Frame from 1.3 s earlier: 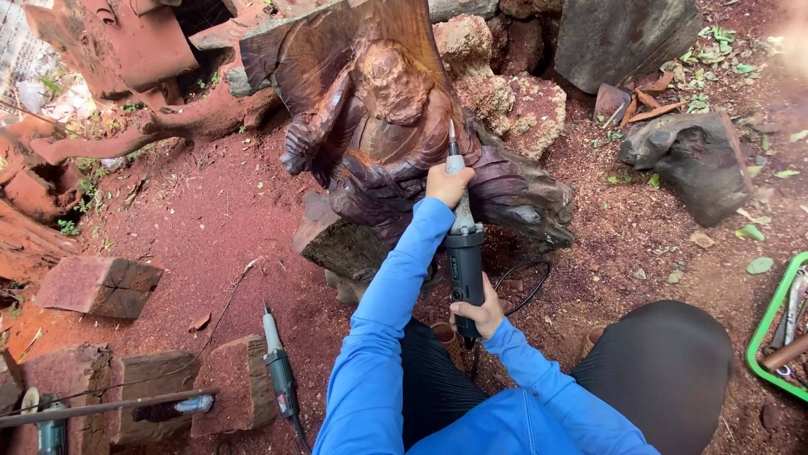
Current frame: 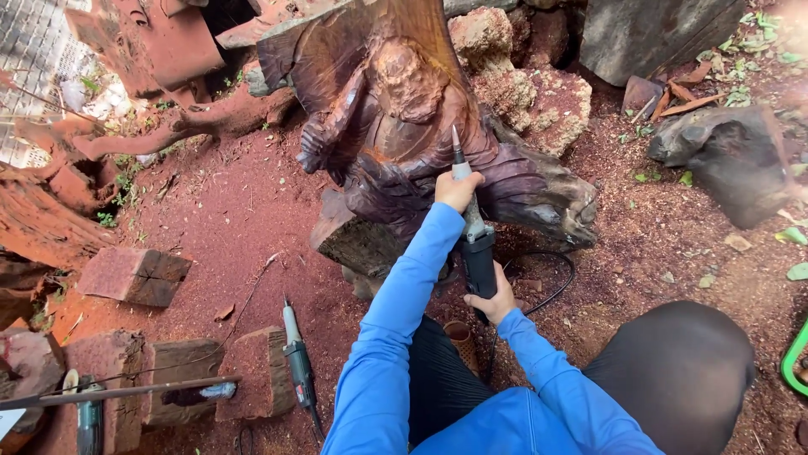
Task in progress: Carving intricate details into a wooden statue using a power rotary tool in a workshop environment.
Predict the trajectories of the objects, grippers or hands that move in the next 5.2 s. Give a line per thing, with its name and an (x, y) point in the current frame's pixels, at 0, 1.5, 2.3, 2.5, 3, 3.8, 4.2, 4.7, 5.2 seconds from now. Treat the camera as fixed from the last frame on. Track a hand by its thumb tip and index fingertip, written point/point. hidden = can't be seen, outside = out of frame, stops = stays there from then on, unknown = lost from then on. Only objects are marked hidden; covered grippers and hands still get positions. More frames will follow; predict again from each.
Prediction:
black and silver rotary die grinder: (475, 238) (481, 233) (486, 226) (485, 226) (497, 228) (503, 219) (524, 202) (509, 209) (489, 223)
left hand: (483, 178)/(472, 179) (483, 165)/(479, 166) (496, 159)/(480, 160) (496, 160)/(477, 161) (498, 152)/(495, 155) (505, 147)/(488, 148) (503, 130)/(501, 137) (502, 138)/(493, 143) (492, 155)/(493, 156)
right hand: (462, 295)/(481, 256) (475, 291)/(486, 252) (469, 293)/(481, 257) (465, 296)/(475, 262) (497, 291)/(508, 250) (507, 297)/(508, 257) (545, 277)/(553, 227) (513, 286)/(522, 243) (481, 292)/(493, 258)

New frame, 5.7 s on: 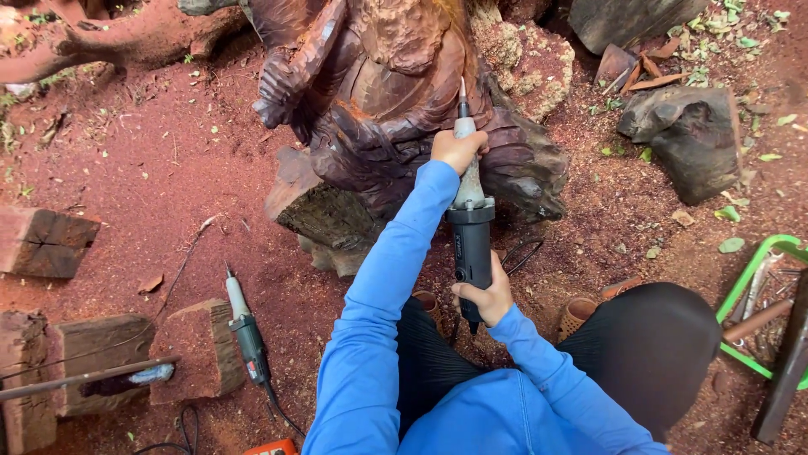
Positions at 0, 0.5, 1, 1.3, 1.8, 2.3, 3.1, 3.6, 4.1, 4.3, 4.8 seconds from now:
black and silver rotary die grinder: (471, 214) (459, 226) (451, 226) (452, 222) (464, 224) (489, 199) (502, 190) (495, 189) (480, 202) (477, 205) (575, 202)
left hand: (487, 142)/(479, 146) (481, 160)/(470, 160) (485, 158)/(480, 153) (483, 157)/(476, 154) (496, 159)/(484, 154) (502, 120)/(503, 128) (510, 102)/(510, 112) (501, 110)/(501, 112) (495, 127)/(494, 129) (491, 130)/(489, 134) (499, 356)/(528, 335)
right hand: (457, 284)/(468, 252) (442, 297)/(453, 267) (422, 290)/(445, 256) (418, 285)/(442, 250) (439, 295)/(455, 261) (476, 270)/(492, 230) (486, 263)/(510, 215) (489, 266)/(505, 225) (468, 280)/(477, 251) (468, 285)/(472, 247) (574, 295)/(559, 265)

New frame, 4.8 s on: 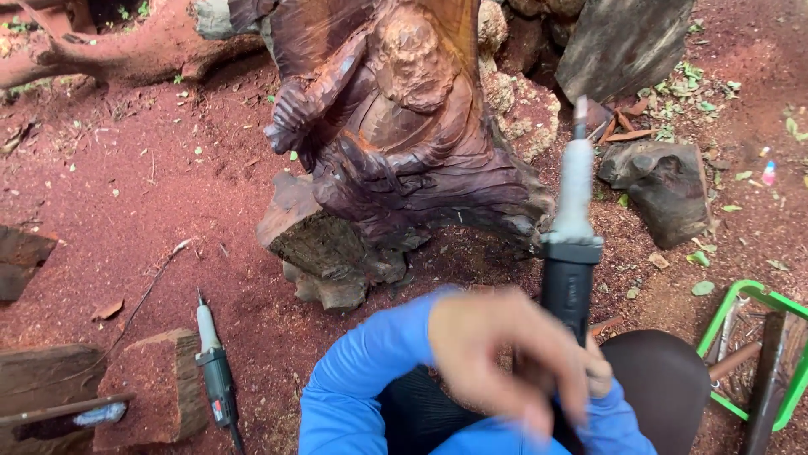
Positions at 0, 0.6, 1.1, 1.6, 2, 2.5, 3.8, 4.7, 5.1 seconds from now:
black and silver rotary die grinder: (571, 253) (572, 240) (519, 214) (516, 214) (499, 235) (483, 247) (504, 258) (495, 245) (502, 264)
left hand: (536, 430)/(567, 409) (543, 174)/(553, 175) (519, 119)/(506, 130) (525, 129)/(509, 133) (511, 154)/(503, 155) (498, 170)/(493, 174) (505, 173)/(513, 165) (488, 166)/(496, 161) (510, 181)/(512, 186)
right hand: (570, 346)/(553, 313) (559, 345)/(567, 273) (529, 308)/(555, 222) (526, 313)/(539, 230) (490, 323)/(522, 246) (471, 338)/(502, 267) (514, 372)/(542, 287) (509, 352)/(528, 265) (500, 369)/(530, 291)

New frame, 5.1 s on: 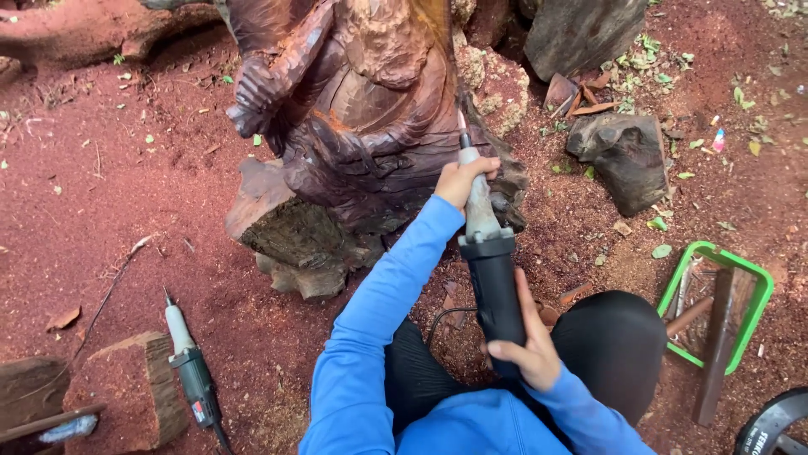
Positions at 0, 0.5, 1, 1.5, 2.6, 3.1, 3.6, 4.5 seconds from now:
black and silver rotary die grinder: (487, 248) (472, 223) (467, 226) (464, 229) (460, 235) (460, 240) (463, 241) (511, 251)
left hand: (491, 163)/(492, 169) (483, 141)/(484, 142) (487, 145)/(485, 152) (483, 151)/(481, 152) (471, 157)/(475, 156) (470, 162)/(472, 160) (466, 162)/(470, 167) (506, 161)/(504, 170)
right hand: (493, 351)/(517, 272) (455, 304)/(497, 245) (445, 312)/(487, 248) (452, 313)/(489, 251) (451, 328)/(487, 257) (453, 337)/(485, 263) (464, 341)/(491, 263) (523, 350)/(544, 269)

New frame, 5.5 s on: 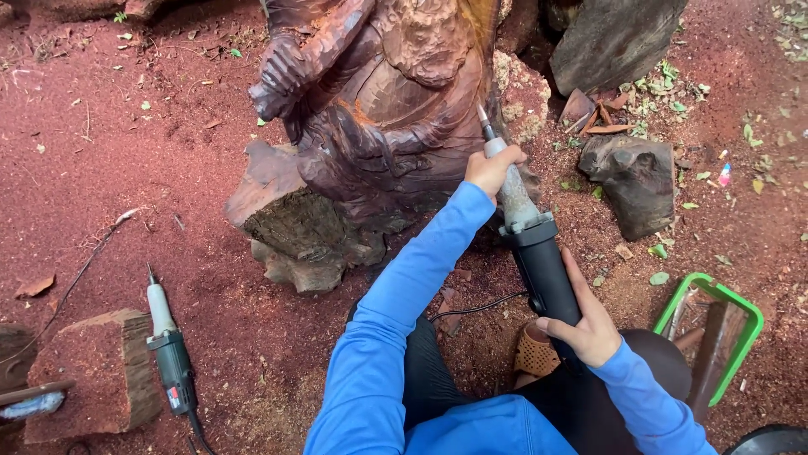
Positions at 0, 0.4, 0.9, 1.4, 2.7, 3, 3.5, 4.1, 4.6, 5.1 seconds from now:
black and silver rotary die grinder: (530, 234) (525, 234) (525, 234) (523, 238) (539, 240) (538, 241) (545, 246) (574, 239) (575, 209) (573, 195)
left hand: (527, 154)/(519, 161) (513, 154)/(513, 158) (507, 159)/(507, 164) (499, 164)/(499, 171) (522, 165)/(505, 169) (511, 169)/(507, 170) (509, 182)/(506, 182) (531, 177)/(529, 164) (504, 159)/(510, 154) (500, 151)/(506, 150)
right hand: (527, 325)/(554, 250) (542, 328)/(559, 252) (550, 325)/(561, 250) (554, 324)/(557, 249) (552, 323)/(565, 249) (558, 317)/(567, 246) (583, 323)/(577, 255) (630, 305)/(608, 239) (648, 274)/(620, 198) (665, 259)/(621, 181)

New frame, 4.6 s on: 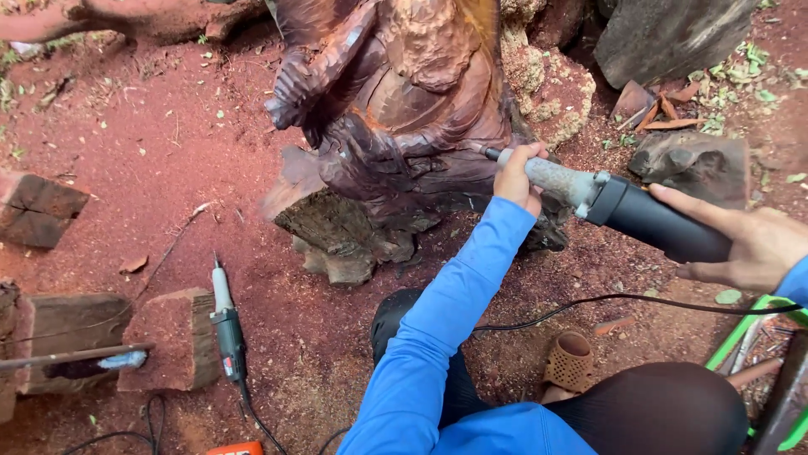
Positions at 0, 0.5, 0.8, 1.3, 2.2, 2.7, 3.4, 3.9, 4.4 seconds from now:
black and silver rotary die grinder: (606, 201) (604, 186) (613, 191) (549, 236) (557, 244) (560, 263) (652, 235) (705, 229) (627, 266)
left hand: (529, 148)/(537, 143) (527, 140)/(534, 139) (536, 142)/(542, 137) (502, 171)/(510, 171) (530, 170)/(527, 177) (570, 208)/(557, 201) (360, 109)/(338, 95) (361, 103)/(333, 87) (549, 239)/(555, 229)
right hand: (689, 276)/(659, 190) (709, 260)/(659, 171) (721, 265)/(670, 174) (587, 308)/(585, 238) (569, 319)/(585, 247) (561, 342)/(555, 298) (615, 327)/(590, 287) (648, 342)/(632, 285) (547, 354)/(581, 316)

